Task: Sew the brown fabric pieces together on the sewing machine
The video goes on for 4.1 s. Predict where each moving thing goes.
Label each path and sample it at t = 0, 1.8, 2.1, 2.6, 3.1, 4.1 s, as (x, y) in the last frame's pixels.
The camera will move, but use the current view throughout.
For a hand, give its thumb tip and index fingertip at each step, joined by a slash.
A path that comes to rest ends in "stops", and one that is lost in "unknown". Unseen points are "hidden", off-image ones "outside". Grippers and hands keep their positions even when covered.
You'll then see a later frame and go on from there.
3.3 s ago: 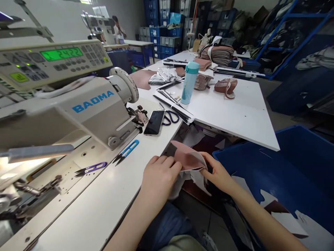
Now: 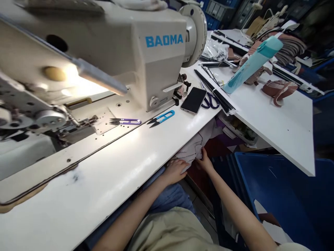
left hand: (186, 173)/(190, 165) outside outside/(262, 248) outside outside outside
right hand: (196, 154)/(199, 150) (211, 119)/(211, 119) (217, 117)/(216, 117) (222, 111)/(220, 112) (224, 107)/(221, 107) (245, 103)/(241, 104)

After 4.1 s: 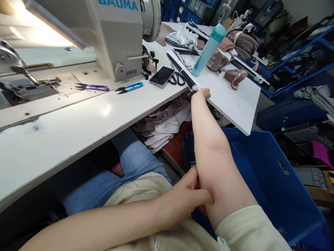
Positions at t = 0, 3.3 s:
right hand: (203, 81)/(201, 84) (12, 148)/outside

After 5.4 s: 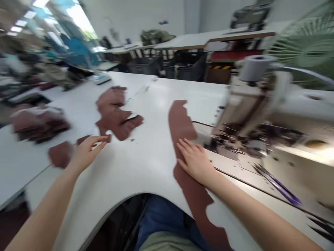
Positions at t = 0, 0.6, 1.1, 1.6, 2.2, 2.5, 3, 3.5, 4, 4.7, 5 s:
long curved brown fabric piece: (190, 174) (191, 154) (193, 152) (203, 155) (200, 152) (202, 154) (203, 159) (203, 159) (202, 158) (206, 157) (206, 157)
small brown fabric piece with white backing: (85, 141) (77, 142) (178, 141) (195, 139) (197, 135) (201, 145) (204, 144) (204, 142) (208, 146) (211, 143) (213, 144)
left hand: (103, 143)/(106, 140) (79, 147)/(83, 142) (173, 144)/(181, 141) (188, 144)/(187, 144) (191, 142)/(191, 142) (196, 150)/(197, 151) (195, 148)/(200, 150) (194, 146)/(199, 148) (200, 150)/(205, 152) (202, 149)/(209, 149) (204, 149)/(210, 148)
right hand: (178, 158)/(176, 146) (188, 166)/(184, 150) (196, 168)/(190, 153) (209, 167)/(200, 157) (210, 170)/(203, 157) (208, 163)/(201, 154) (210, 162)/(203, 155) (207, 169)/(204, 159) (208, 167)/(202, 159) (213, 161)/(207, 155) (214, 161)/(208, 155)

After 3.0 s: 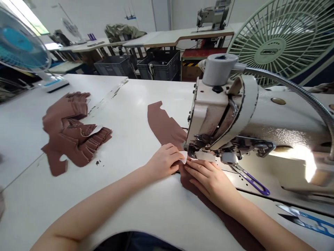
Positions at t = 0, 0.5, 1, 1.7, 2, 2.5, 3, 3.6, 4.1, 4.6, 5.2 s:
long curved brown fabric piece: (185, 171) (184, 171) (183, 171) (187, 168) (188, 168) (186, 163) (186, 166) (185, 167) (177, 173) (175, 172) (173, 140)
small brown fabric piece with white backing: (183, 157) (182, 154) (185, 160) (189, 155) (190, 155) (191, 153) (190, 154) (191, 152) (193, 154) (189, 156) (190, 154)
left hand: (176, 159)/(181, 160) (175, 156)/(180, 158) (181, 162)/(187, 162) (183, 159)/(190, 157) (185, 158)/(191, 156) (185, 156)/(191, 155) (184, 157)/(189, 157) (187, 154)/(188, 157) (188, 153)/(184, 161) (184, 158)/(185, 166) (185, 157)/(186, 161)
right hand: (192, 175)/(185, 166) (190, 182)/(186, 171) (190, 181)/(184, 171) (196, 173)/(189, 165) (196, 172)/(190, 165) (197, 170)/(189, 163) (197, 176)/(188, 166) (185, 174)/(184, 164) (186, 173)/(183, 168) (185, 180)/(180, 168) (176, 184)/(175, 166)

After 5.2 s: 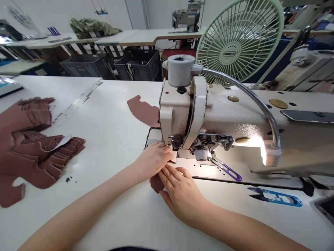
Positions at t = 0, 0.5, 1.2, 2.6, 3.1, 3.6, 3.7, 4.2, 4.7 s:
long curved brown fabric piece: (156, 143) (164, 135) (164, 133) outside outside stops
small brown fabric piece with white backing: (172, 155) (170, 148) (167, 142) outside hidden hidden hidden hidden hidden
long curved brown fabric piece: hidden hidden hidden (8, 152) (8, 152) outside (11, 155) (129, 151) (143, 154)
small brown fabric piece with white backing: hidden hidden hidden outside outside outside outside outside (4, 230)
left hand: (167, 159)/(169, 162) (165, 153)/(169, 154) (166, 151)/(171, 153) outside (44, 241)/(62, 221) (23, 165)/(41, 162) (80, 168)/(86, 165) outside unknown
right hand: (159, 188)/(157, 170) (162, 176)/(159, 161) (164, 175)/(159, 160) outside unknown

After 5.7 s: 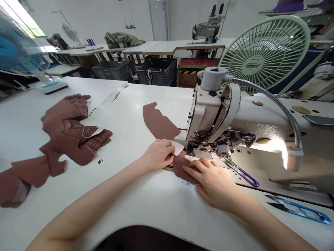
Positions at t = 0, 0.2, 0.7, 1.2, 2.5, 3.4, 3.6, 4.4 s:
long curved brown fabric piece: (175, 148) (174, 149) (177, 148) (182, 147) (185, 156) (178, 168) (176, 169) (174, 136)
small brown fabric piece with white backing: (177, 147) (178, 155) (182, 153) (189, 151) (190, 150) (190, 149) (189, 153) (189, 149)
left hand: (171, 155)/(171, 157) (175, 162)/(178, 164) (176, 158)/(184, 159) (185, 156)/(191, 154) (184, 157)/(186, 159) (186, 151)/(184, 159) (186, 153)/(185, 162) (183, 151)/(183, 157)
right hand: (199, 183)/(185, 171) (198, 179)/(183, 167) (199, 179)/(183, 166) (207, 173)/(192, 162) (197, 178)/(188, 162) (180, 174)/(179, 166) (180, 177)/(178, 164) (173, 176)/(176, 158)

